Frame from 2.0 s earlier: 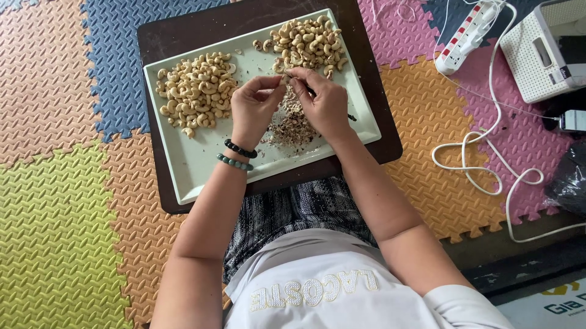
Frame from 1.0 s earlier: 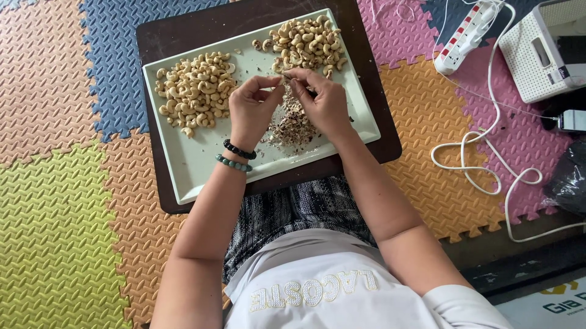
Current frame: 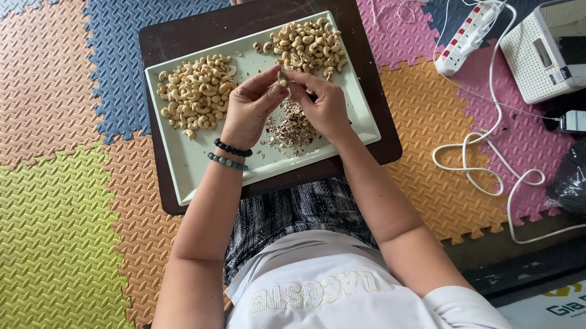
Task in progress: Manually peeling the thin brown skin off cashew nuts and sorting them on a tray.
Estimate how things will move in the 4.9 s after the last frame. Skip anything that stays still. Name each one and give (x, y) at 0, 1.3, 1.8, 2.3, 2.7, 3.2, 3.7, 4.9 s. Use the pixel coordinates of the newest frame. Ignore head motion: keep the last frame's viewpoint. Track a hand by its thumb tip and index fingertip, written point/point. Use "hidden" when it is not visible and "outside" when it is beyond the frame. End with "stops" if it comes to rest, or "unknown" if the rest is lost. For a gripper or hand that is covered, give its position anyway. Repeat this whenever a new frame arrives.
left hand: (279, 88)/(275, 69) (278, 86)/(275, 68) (279, 87)/(276, 69) (273, 82)/(279, 77) (277, 83)/(276, 69) (278, 86)/(278, 74) (273, 78)/(278, 84) (279, 87)/(276, 70)

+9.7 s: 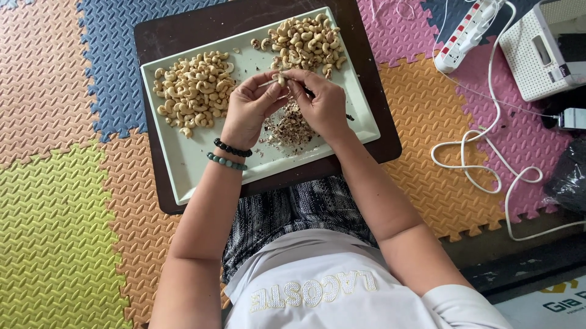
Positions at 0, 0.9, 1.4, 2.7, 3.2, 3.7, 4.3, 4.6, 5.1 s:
small black-handled peeling knife: (309, 93) (325, 91) (335, 96) (334, 86) (318, 95) stops
right hand: (291, 81)/(285, 73) (308, 79)/(300, 70) (314, 77)/(311, 70) (315, 79)/(313, 60) (300, 88)/(296, 75) (296, 87)/(288, 79) (298, 85)/(292, 77) stops

